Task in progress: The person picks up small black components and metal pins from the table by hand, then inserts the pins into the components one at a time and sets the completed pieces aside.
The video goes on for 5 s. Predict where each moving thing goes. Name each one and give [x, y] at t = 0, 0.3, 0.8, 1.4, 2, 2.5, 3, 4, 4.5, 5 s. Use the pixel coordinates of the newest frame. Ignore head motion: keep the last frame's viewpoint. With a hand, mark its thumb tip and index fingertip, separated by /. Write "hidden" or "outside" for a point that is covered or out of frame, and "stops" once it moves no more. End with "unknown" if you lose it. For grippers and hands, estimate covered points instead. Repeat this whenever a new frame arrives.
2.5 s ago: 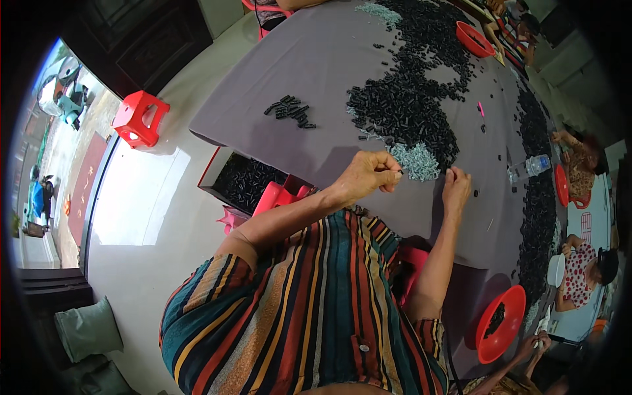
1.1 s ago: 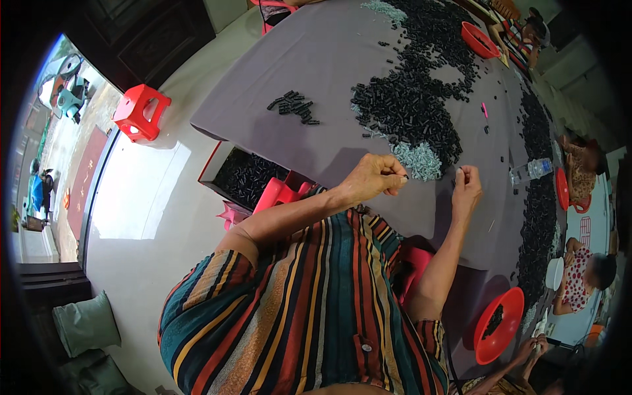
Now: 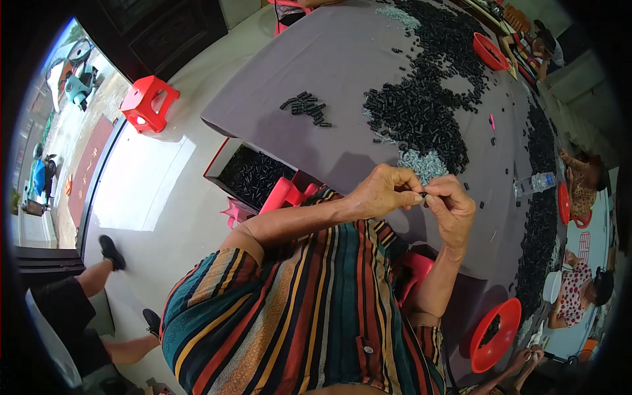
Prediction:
small black plastic component: [422, 195] [419, 194] [410, 180] [404, 179] [387, 155] hidden hidden hidden hidden hidden
small black plastic component: hidden hidden hidden hidden hidden hidden hidden [410, 171] [391, 133] [384, 115]
left hand: [420, 195]/[418, 192] [417, 191]/[414, 192] [402, 180]/[401, 181] [399, 179]/[398, 180] [381, 151]/[377, 150] [320, 106]/[320, 102] [376, 137]/[377, 134] [408, 170]/[411, 159] [387, 118]/[384, 115] [378, 111]/[380, 111]
right hand: [428, 193]/[429, 187] [422, 193]/[425, 183] [392, 182]/[413, 185] [384, 177]/[403, 184] [427, 176]/[436, 173] [461, 185]/[465, 185] [458, 179]/[460, 178] [429, 165]/[427, 166] [416, 164]/[415, 164] [381, 139]/[384, 137]

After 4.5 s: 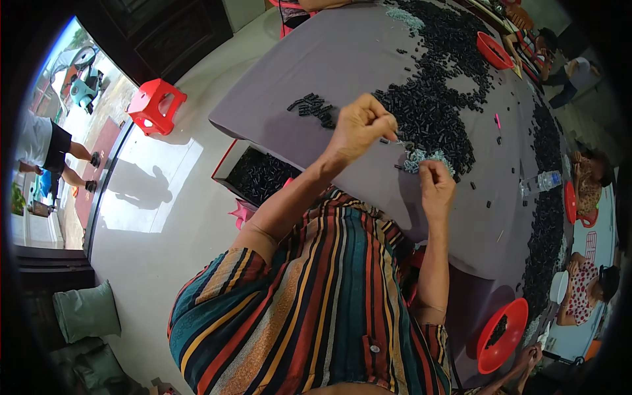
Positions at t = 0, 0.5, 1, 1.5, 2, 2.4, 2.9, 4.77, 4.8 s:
small black plastic component: [396, 132] [390, 115] [391, 119] [395, 124] [408, 149] [408, 164] [419, 180] [432, 251] [431, 252]
small metal pin: hidden hidden hidden hidden [415, 156] [414, 167] [423, 176] hidden hidden
left hand: [392, 118]/[390, 115] [383, 111]/[386, 111] [388, 119]/[389, 116] [391, 125]/[394, 120] [404, 148]/[409, 145] [405, 164]/[404, 159] [418, 181]/[418, 179] [428, 252]/[426, 250] [428, 253]/[426, 251]
right hand: [422, 163]/[421, 163] [387, 139]/[390, 137] [401, 139]/[401, 138] [391, 137]/[391, 136] [417, 155]/[416, 152] [417, 166]/[419, 162] [428, 173]/[430, 169] [404, 164]/[405, 159] [404, 164]/[406, 159]

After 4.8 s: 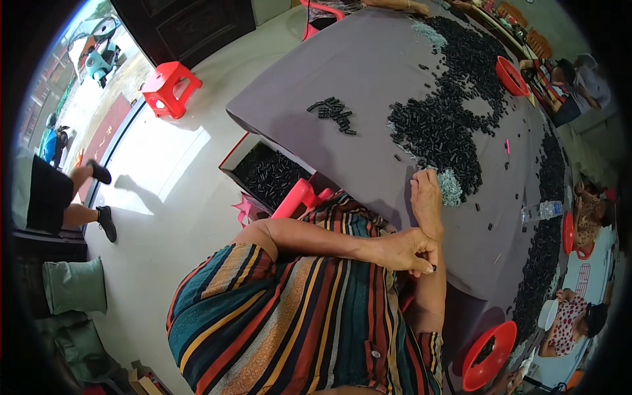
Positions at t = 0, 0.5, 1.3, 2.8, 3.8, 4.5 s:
small black plastic component: [433, 268] [438, 228] [439, 199] [436, 193] [440, 196] [440, 205]
small metal pin: hidden [445, 182] [444, 199] [439, 197] [442, 200] hidden
left hand: [430, 268]/[428, 266] [435, 231]/[435, 230] [436, 199]/[436, 199] [433, 193]/[431, 186] [436, 195]/[435, 191] [437, 206]/[437, 203]
right hand: [416, 179]/[418, 175] [447, 180]/[442, 185] [454, 196]/[450, 195] [440, 197]/[441, 197] [446, 203]/[447, 197] [448, 204]/[449, 196]

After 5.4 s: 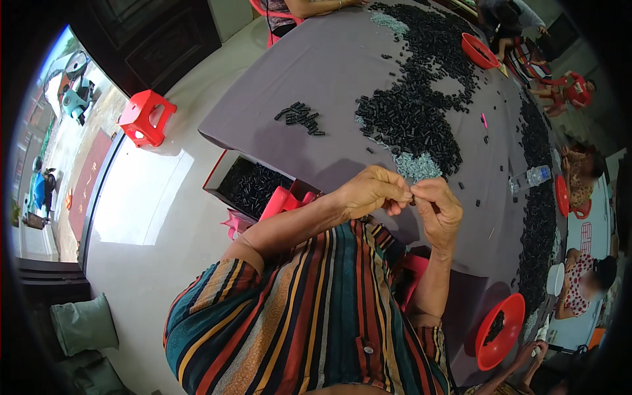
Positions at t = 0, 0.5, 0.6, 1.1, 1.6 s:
small black plastic component: [411, 195] [413, 190] [413, 190] [405, 187] [399, 186]
left hand: [407, 191]/[406, 197] [408, 188]/[408, 191] [407, 188]/[408, 191] [400, 185]/[398, 185] [394, 185]/[392, 186]
right hand: [416, 192]/[415, 187] [419, 189]/[421, 180] [418, 191]/[422, 179] [390, 186]/[410, 187] [384, 182]/[400, 190]

